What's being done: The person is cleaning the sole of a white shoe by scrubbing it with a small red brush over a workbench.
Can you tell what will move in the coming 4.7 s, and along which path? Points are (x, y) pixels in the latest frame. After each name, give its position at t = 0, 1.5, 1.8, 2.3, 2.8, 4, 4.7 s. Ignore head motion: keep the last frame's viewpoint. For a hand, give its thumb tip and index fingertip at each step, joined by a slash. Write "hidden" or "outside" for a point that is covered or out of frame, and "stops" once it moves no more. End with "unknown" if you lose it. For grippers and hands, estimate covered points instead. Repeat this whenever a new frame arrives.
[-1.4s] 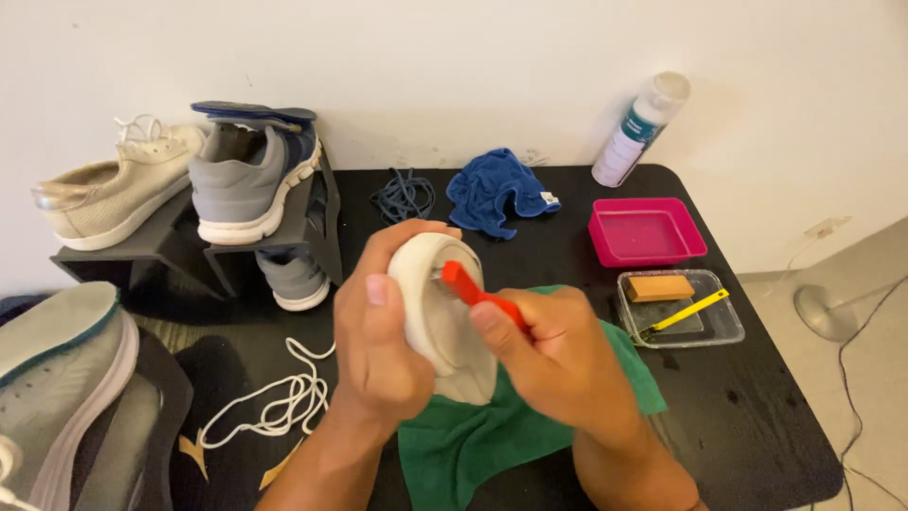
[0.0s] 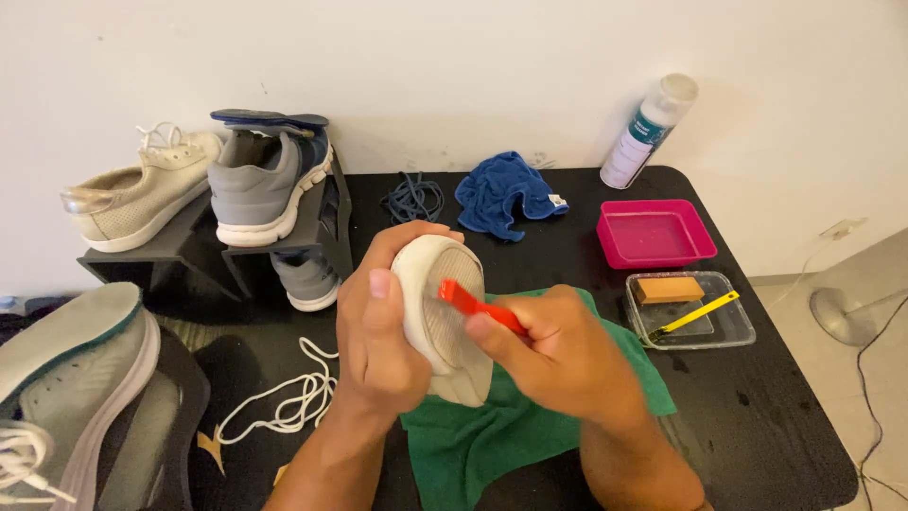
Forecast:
white shoe with ribbed sole: (444, 321) (428, 332) (410, 334) (407, 313) (396, 295) (391, 294) (404, 294)
small red brush: (484, 311) (475, 279) (434, 304) (439, 305) (497, 303) (445, 313) (444, 323)
left hand: (378, 273)/(445, 239) (347, 243)/(456, 241) (332, 238)/(435, 240) (325, 228)/(417, 216) (313, 226)/(386, 192) (306, 231)/(383, 199) (316, 241)/(391, 205)
right hand: (472, 319)/(526, 351) (499, 279)/(542, 321) (441, 299)/(516, 332) (445, 302)/(510, 334) (516, 344)/(498, 331) (454, 317)/(487, 355) (454, 324)/(499, 371)

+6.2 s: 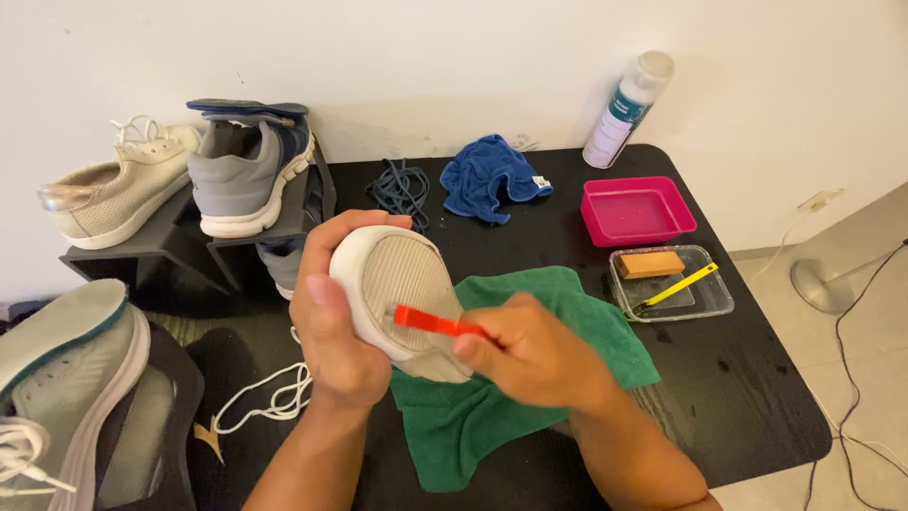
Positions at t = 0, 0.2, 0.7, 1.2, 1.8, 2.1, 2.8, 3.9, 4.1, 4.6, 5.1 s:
white shoe with ribbed sole: (402, 298) (409, 305) (405, 301) (418, 314) (420, 314) (427, 320) (423, 311) (385, 308) (381, 308) (374, 296) (370, 289)
small red brush: (445, 326) (455, 333) (452, 323) (461, 290) (461, 332) (469, 308) (495, 260) (422, 253) (459, 292) (449, 295) (452, 306)
left hand: (303, 282)/(382, 221) (289, 300)/(390, 226) (285, 308)/(391, 227) (289, 328)/(403, 233) (315, 330)/(411, 232) (334, 324)/(433, 242) (312, 307)/(422, 236) (279, 249)/(383, 214) (285, 242)/(383, 210) (273, 229)/(366, 205) (272, 230)/(351, 195)
right hand: (449, 324)/(496, 360) (455, 329)/(504, 362) (454, 321)/(498, 359) (465, 303)/(502, 347) (471, 333)/(481, 342) (481, 325)/(516, 354) (507, 286)/(526, 330) (439, 271)/(464, 311) (469, 294)/(491, 338) (458, 300)/(482, 345) (460, 316)/(479, 354)

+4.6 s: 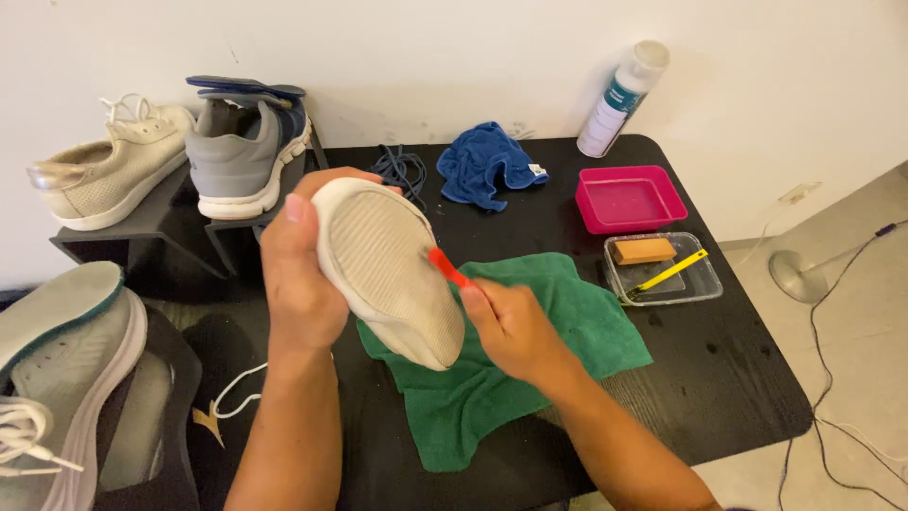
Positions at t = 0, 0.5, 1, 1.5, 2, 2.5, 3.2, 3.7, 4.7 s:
white shoe with ribbed sole: (392, 273) (389, 265) (370, 270) (369, 261) (370, 265) (366, 265) (423, 291) (411, 279) (396, 263)
small red brush: (455, 277) (456, 290) (453, 307) (444, 296) (429, 307) (420, 313) (446, 323) (431, 313) (411, 315)
left hand: (294, 202)/(382, 183) (295, 203)/(368, 172) (272, 203)/(353, 186) (272, 189)/(352, 176) (278, 191)/(363, 179) (264, 185)/(342, 173) (370, 189)/(426, 172) (354, 154)/(414, 179) (333, 167)/(388, 167)
right hand: (465, 281)/(488, 326) (465, 298)/(483, 337) (458, 319)/(474, 352) (450, 308)/(469, 344) (434, 321)/(453, 353) (430, 331)/(453, 362) (458, 341)/(471, 369) (440, 329)/(454, 363) (416, 331)/(437, 362)

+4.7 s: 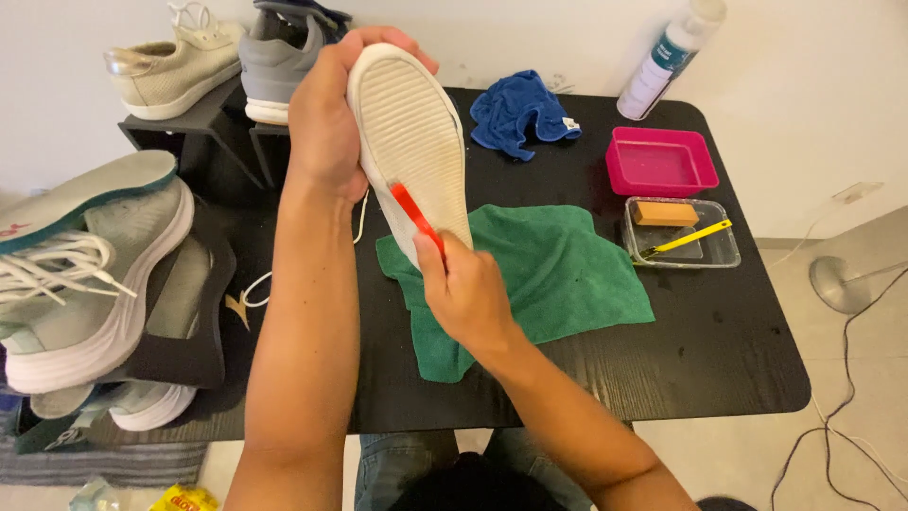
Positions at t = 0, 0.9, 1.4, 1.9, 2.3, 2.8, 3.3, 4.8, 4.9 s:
white shoe with ribbed sole: (410, 156) (433, 168) (442, 170) (426, 161) (427, 165) (423, 170) (410, 165) (429, 166) (445, 174)
small red brush: (421, 223) (446, 221) (459, 226) (468, 256) (466, 203) (469, 200) (463, 205) (474, 224) (479, 212)
left hand: (362, 52)/(411, 61) (379, 54)/(434, 70) (376, 62)/(439, 70) (361, 58)/(416, 64) (375, 60)/(420, 62) (358, 61)/(401, 76) (341, 65)/(382, 70) (375, 58)/(419, 76) (391, 58)/(436, 80)
right hand: (423, 236)/(439, 270) (453, 237)/(458, 275) (461, 242)/(473, 280) (466, 263)/(484, 302) (468, 217)/(485, 256) (469, 217)/(486, 258) (463, 218)/(480, 259) (471, 231)/(488, 272) (474, 221)/(489, 263)

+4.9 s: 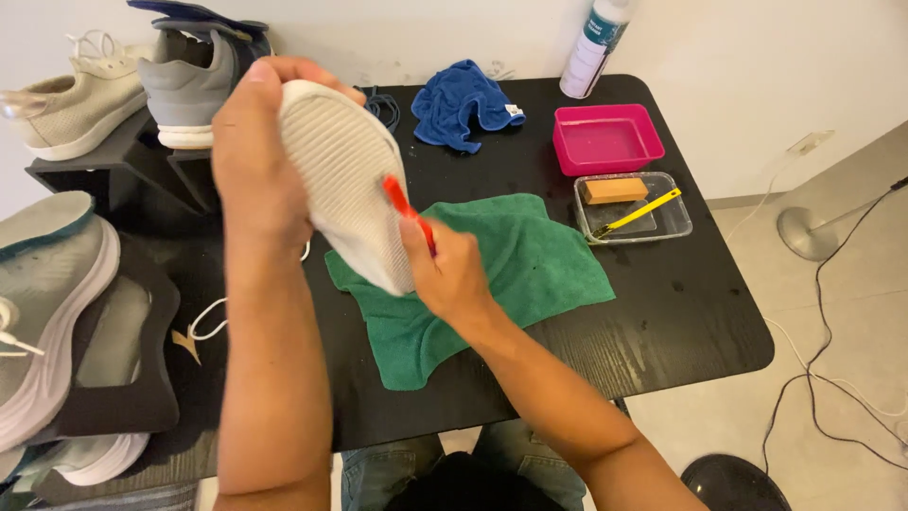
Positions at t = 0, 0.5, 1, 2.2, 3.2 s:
white shoe with ribbed sole: (349, 185) (330, 179) (330, 179) (384, 175) (349, 165)
small red brush: (411, 214) (413, 258) (397, 256) (395, 218) (399, 240)
left hand: (259, 70)/(321, 87) (225, 57)/(290, 74) (226, 54)/(291, 69) (349, 76)/(385, 78) (274, 57)/(329, 57)
right hand: (406, 224)/(431, 265) (423, 263)/(444, 297) (406, 263)/(420, 294) (407, 236)/(423, 270) (409, 256)/(425, 294)

